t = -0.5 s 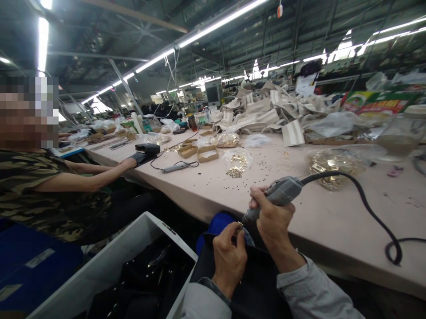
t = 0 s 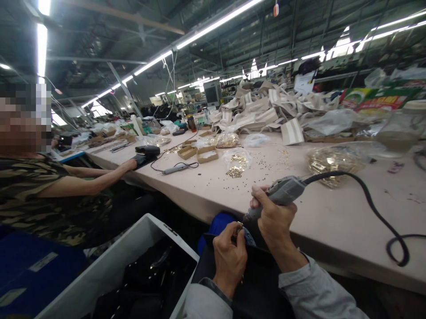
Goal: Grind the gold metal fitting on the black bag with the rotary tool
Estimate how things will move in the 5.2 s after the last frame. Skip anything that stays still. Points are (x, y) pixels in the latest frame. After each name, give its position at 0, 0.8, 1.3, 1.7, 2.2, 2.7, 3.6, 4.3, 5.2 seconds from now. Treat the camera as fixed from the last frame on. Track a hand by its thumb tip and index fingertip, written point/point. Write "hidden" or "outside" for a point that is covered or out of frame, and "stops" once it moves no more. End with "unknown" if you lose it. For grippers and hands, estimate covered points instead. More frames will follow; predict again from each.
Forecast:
gray corded rotary tool: (278, 196) (276, 195) (265, 195) (252, 196) (258, 197) (251, 200) (246, 206) (247, 206) (241, 210)
black bag with gold fitting: (249, 279) (248, 279) (249, 280) (248, 282) (244, 281) (245, 281) (245, 283) (240, 286) (236, 288)
left hand: (241, 231)/(244, 228) (241, 231)/(242, 230) (241, 233)/(242, 231) (239, 235)/(243, 235) (236, 231)/(238, 232) (235, 231)/(235, 236) (238, 231)/(238, 232) (235, 236)/(238, 234) (232, 236)/(235, 231)
right hand: (253, 186)/(263, 190) (252, 188)/(261, 191) (242, 189)/(249, 194) (226, 200)/(233, 204) (231, 201)/(238, 203) (224, 214)/(232, 208) (239, 225)/(243, 221) (239, 225)/(244, 221) (237, 225)/(239, 222)

